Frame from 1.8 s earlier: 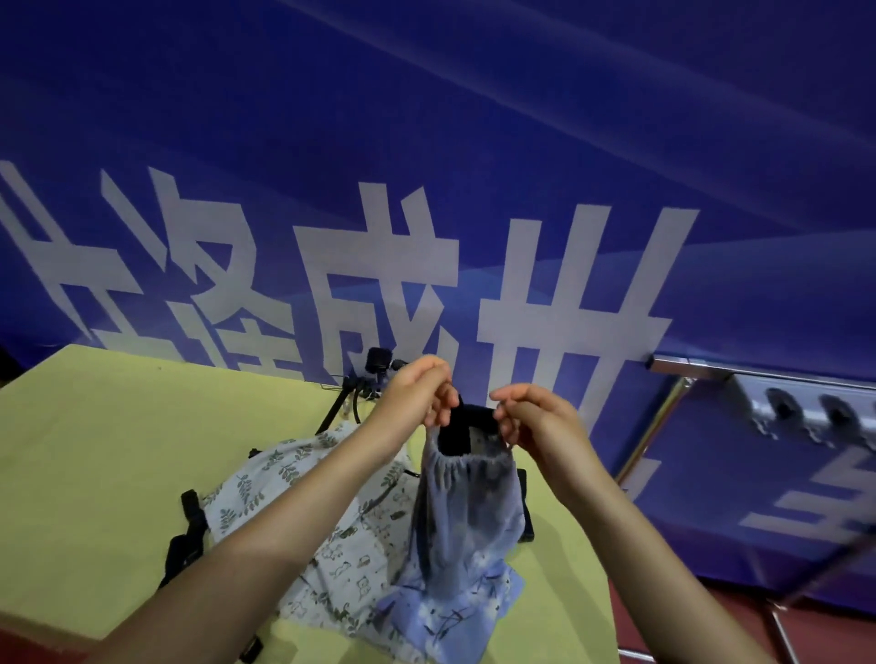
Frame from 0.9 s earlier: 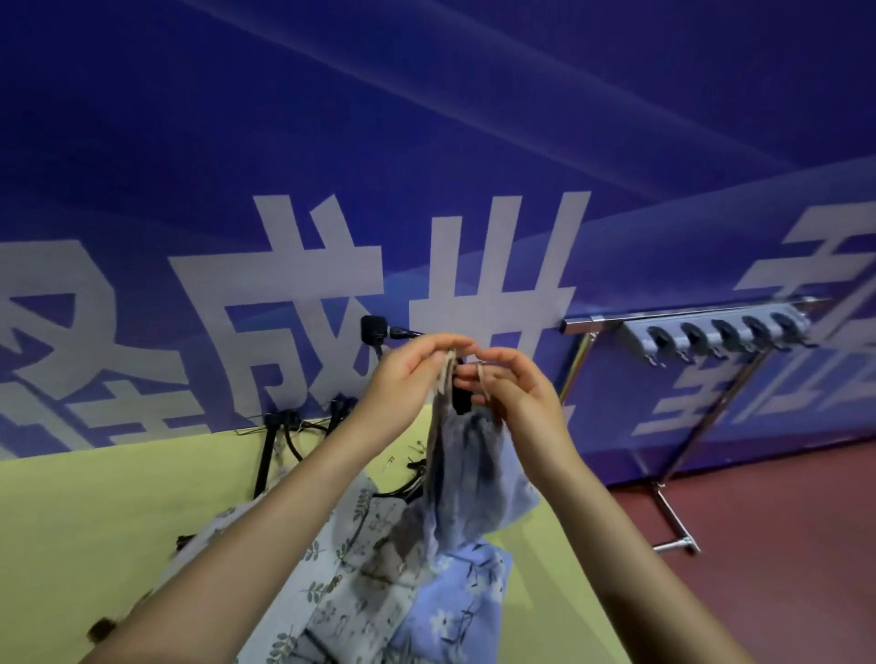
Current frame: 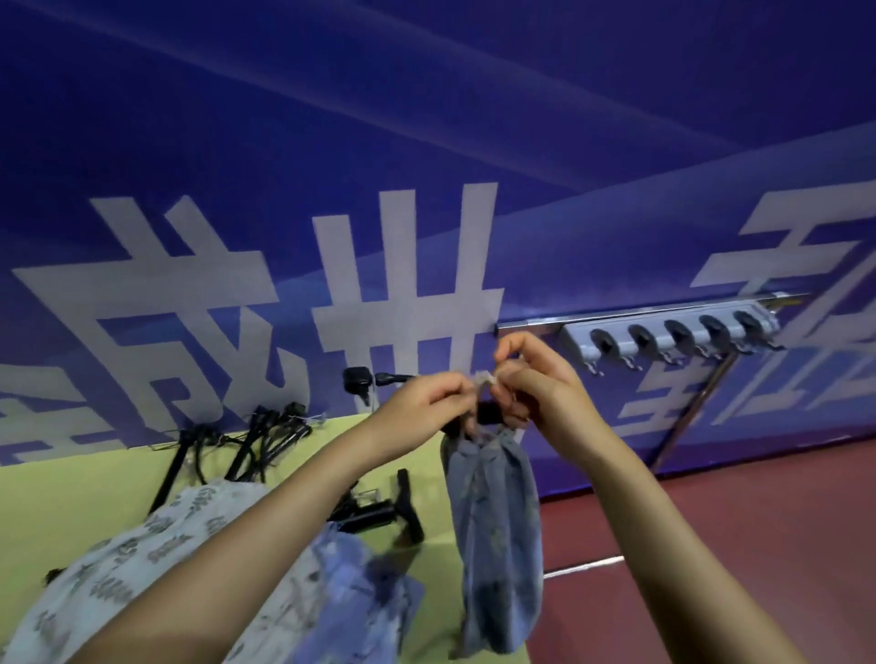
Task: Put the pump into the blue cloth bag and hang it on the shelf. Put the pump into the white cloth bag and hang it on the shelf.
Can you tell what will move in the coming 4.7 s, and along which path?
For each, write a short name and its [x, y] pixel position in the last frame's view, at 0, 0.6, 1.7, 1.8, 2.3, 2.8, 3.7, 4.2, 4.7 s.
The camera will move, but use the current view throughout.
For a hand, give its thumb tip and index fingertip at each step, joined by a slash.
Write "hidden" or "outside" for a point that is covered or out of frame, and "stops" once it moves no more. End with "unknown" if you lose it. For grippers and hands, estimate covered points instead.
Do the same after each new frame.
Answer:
blue cloth drawstring bag: [494, 537] [590, 481] [567, 468] [565, 465] [550, 448] [570, 441] stops
black hand pump with hose: [482, 415] [618, 407] [574, 405] [574, 405] [557, 405] stops
white leaf-print cloth bag: [130, 575] [130, 575] [130, 575] [130, 575] [130, 575] [130, 575] [185, 575] [195, 570] [242, 505]
left hand: [480, 397]/[483, 415] [623, 399]/[622, 411] [578, 379]/[580, 388] [578, 380]/[581, 387] [546, 368]/[556, 371] [413, 468]/[434, 473] [151, 629]/[134, 624] [124, 619]/[121, 633] [70, 513]/[149, 508]
right hand: [505, 379]/[502, 365] [645, 409]/[662, 416] [592, 375]/[592, 380] [592, 375]/[593, 380] [605, 394]/[595, 389] [515, 423]/[517, 437] [276, 549]/[276, 562] [213, 523]/[218, 533] [154, 538]/[153, 542]

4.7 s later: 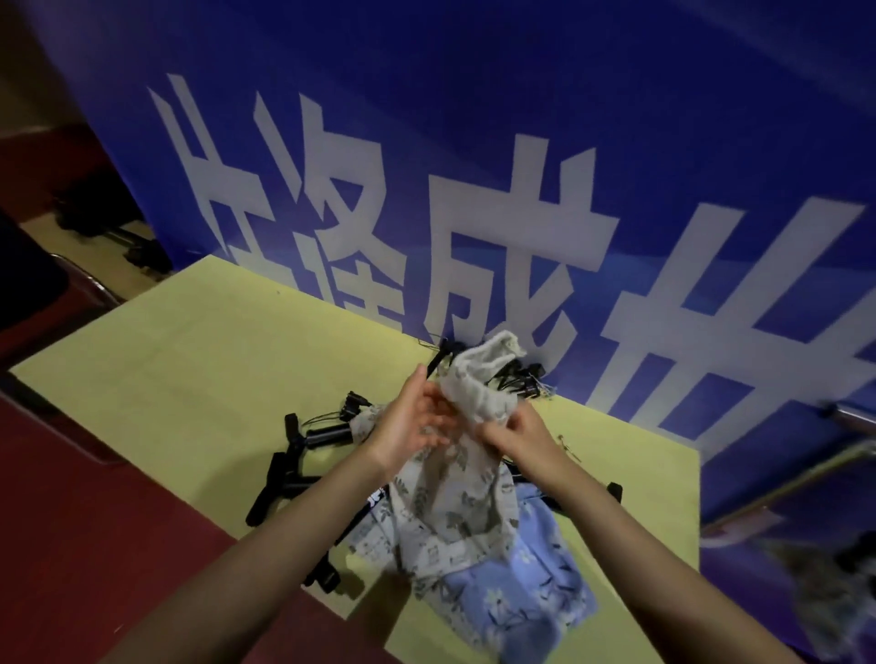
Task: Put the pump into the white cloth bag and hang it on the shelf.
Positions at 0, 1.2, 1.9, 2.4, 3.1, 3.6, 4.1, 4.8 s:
white leaf-print cloth bag: [472, 424] [558, 494] [520, 480] [562, 489] [528, 484] [477, 468] [483, 508] [478, 529]
left hand: [424, 370]/[459, 395] [603, 455]/[620, 464] [513, 440]/[520, 454] [561, 485]/[564, 485] [519, 447]/[540, 437] [503, 445]/[528, 460] [483, 456]/[507, 467] [475, 429]/[491, 440]
right hand: [477, 424]/[464, 424] [662, 473]/[639, 490] [580, 453]/[571, 466] [626, 472]/[591, 468] [659, 478]/[652, 497] [555, 487]/[549, 495] [597, 465]/[591, 473] [579, 467]/[579, 465]

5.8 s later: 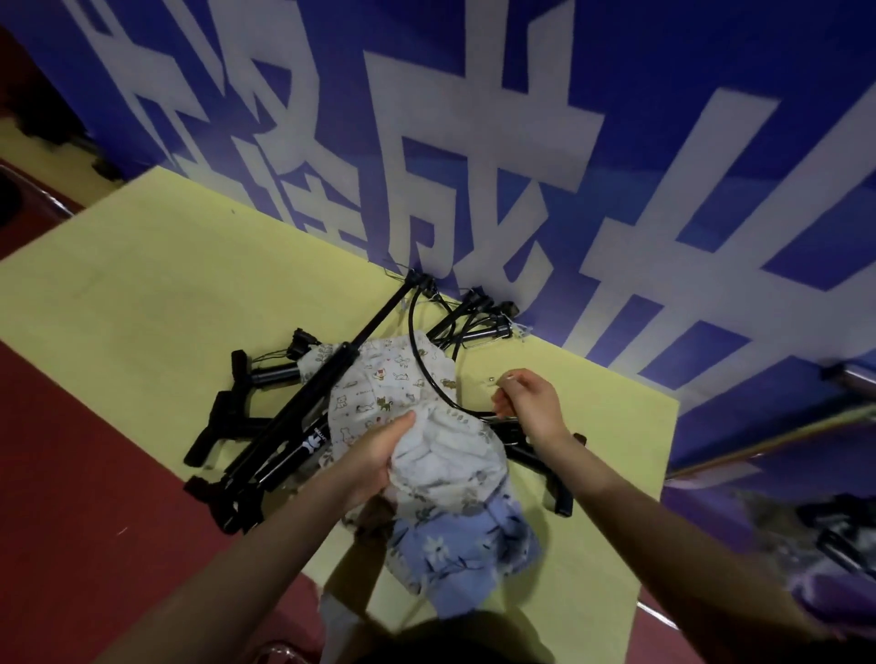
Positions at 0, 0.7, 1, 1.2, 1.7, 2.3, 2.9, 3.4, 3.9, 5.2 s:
white leaf-print cloth bag: [446, 463] [393, 575] [427, 600] [447, 600] [459, 602] [445, 523] [461, 503] [446, 522] stops
black hand pump with hose: [312, 392] [312, 392] [312, 392] [312, 392] [312, 392] [310, 392] [327, 367] [319, 343] [353, 324] [498, 363]
left hand: [418, 414]/[442, 434] [367, 508]/[401, 528] [386, 527]/[418, 540] [411, 525]/[445, 541] [373, 480]/[396, 487] [300, 425]/[292, 426] [323, 387]/[308, 408] [309, 374]/[302, 374] [346, 377]/[336, 373] [485, 422]/[474, 403]
right hand: [500, 387]/[494, 394] [413, 521]/[411, 528] [443, 525]/[436, 509] [466, 551]/[455, 497] [522, 546]/[564, 589] [478, 444]/[485, 439] [445, 405]/[457, 408] [488, 298]/[479, 313] [499, 244]/[468, 258] outside

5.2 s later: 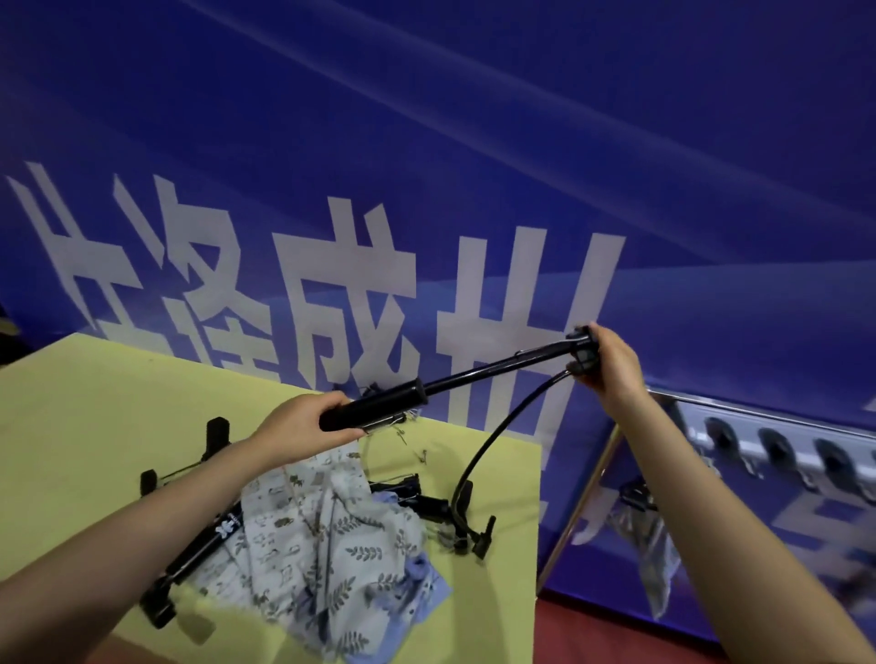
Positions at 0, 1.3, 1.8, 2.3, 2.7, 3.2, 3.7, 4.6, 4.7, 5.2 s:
black hand pump with hose: [376, 407] [386, 432] [412, 425] [401, 434] [385, 428] [379, 413] [384, 438] [408, 456] [407, 456] [406, 465]
left hand: [362, 431]/[354, 421] [375, 417]/[351, 442] [407, 408]/[386, 436] [421, 415]/[399, 432] [392, 419]/[402, 423] [392, 427]/[406, 435] [330, 377]/[333, 384] [337, 381]/[349, 383] [325, 378]/[344, 383] [313, 376]/[300, 424]
right hand: [590, 324]/[571, 332] [536, 374]/[517, 383] [507, 380]/[489, 387] [479, 405]/[484, 416] [476, 411]/[479, 420] [465, 424]/[463, 431] [462, 454]/[459, 482] [428, 473]/[419, 488] [422, 478]/[416, 488] [411, 488]/[413, 499]

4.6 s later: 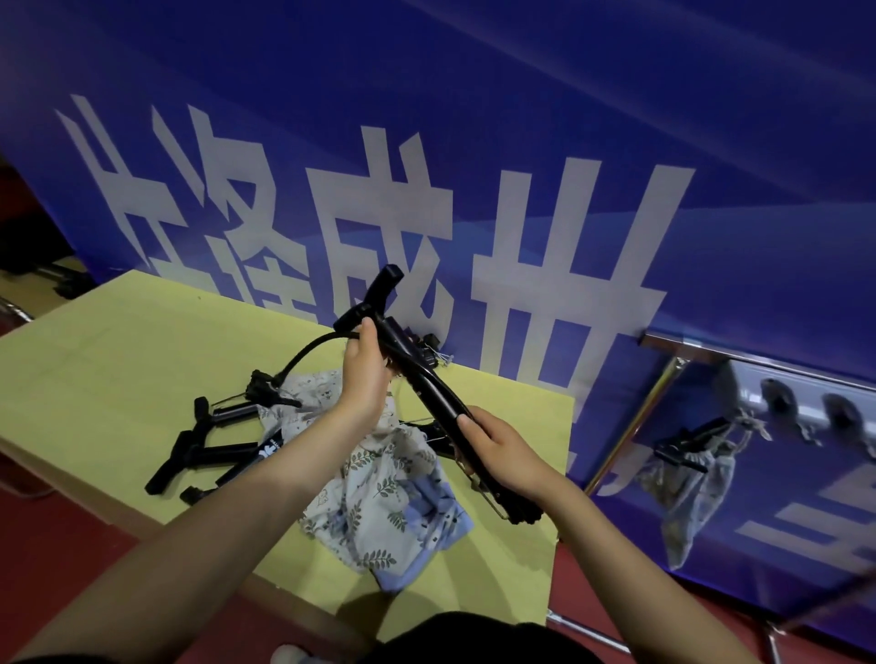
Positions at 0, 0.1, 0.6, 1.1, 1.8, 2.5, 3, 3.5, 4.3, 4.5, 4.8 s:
white leaf-print cloth bag: [372, 500] [372, 500] [372, 500] [372, 500] [372, 500] [372, 500] [372, 500] [376, 490] [375, 456] [367, 396] [392, 339]
black hand pump with hose: [435, 397] [435, 397] [433, 406] [435, 429] [449, 439] [458, 440] [479, 431] [487, 422] [486, 394] [493, 351] [501, 302]
left hand: [368, 320]/[380, 324] [356, 317]/[375, 323] [344, 314]/[331, 360] [370, 313]/[372, 336] [386, 338]/[384, 356] [391, 354]/[388, 389] [389, 331]/[405, 337] [349, 422]/[357, 426] [357, 398]/[361, 396] [373, 332]/[383, 338] [412, 306]/[405, 318]
right hand: [455, 415]/[446, 429] [449, 419]/[442, 429] [437, 428]/[440, 439] [442, 453]/[446, 464] [467, 463]/[456, 470] [463, 457]/[476, 485] [462, 436]/[477, 462] [467, 419]/[476, 445] [461, 403]/[468, 419] [471, 358]/[472, 377] [476, 306]/[478, 330]

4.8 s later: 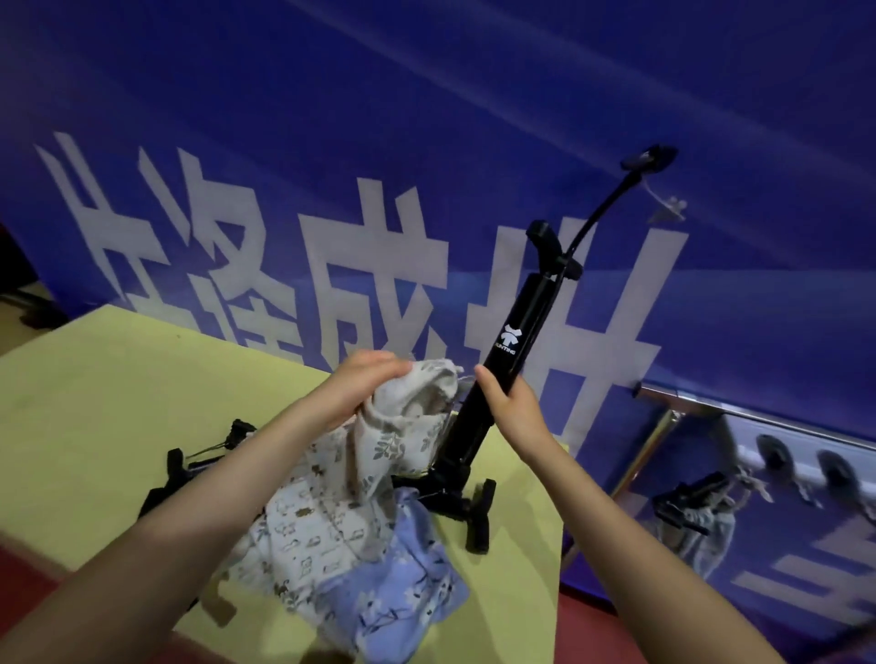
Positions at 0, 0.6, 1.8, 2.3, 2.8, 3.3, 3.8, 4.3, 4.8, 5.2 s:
white leaf-print cloth bag: [400, 431] [400, 512] [417, 567] [436, 561] [421, 561] [411, 537] [436, 599] [446, 594] [452, 587] [444, 590]
black hand pump with hose: [501, 363] [458, 385] [375, 433] [389, 441] [383, 442] [393, 437] [407, 480] [438, 485] [437, 480] [434, 476]
left hand: [410, 366]/[403, 379] [374, 437]/[385, 458] [340, 372]/[388, 390] [371, 389]/[380, 384] [377, 394]/[381, 382] [401, 441]/[399, 415] [412, 492]/[423, 479] [436, 457]/[453, 462] [431, 451]/[449, 460] [415, 483]/[404, 463]
right hand: [476, 367]/[478, 391] [426, 393]/[428, 403] [373, 465]/[412, 486] [438, 458]/[450, 497] [439, 494]/[476, 515] [459, 438]/[465, 454] [423, 461]/[423, 465] [465, 448]/[427, 464] [443, 457]/[429, 475] [447, 458]/[452, 482]

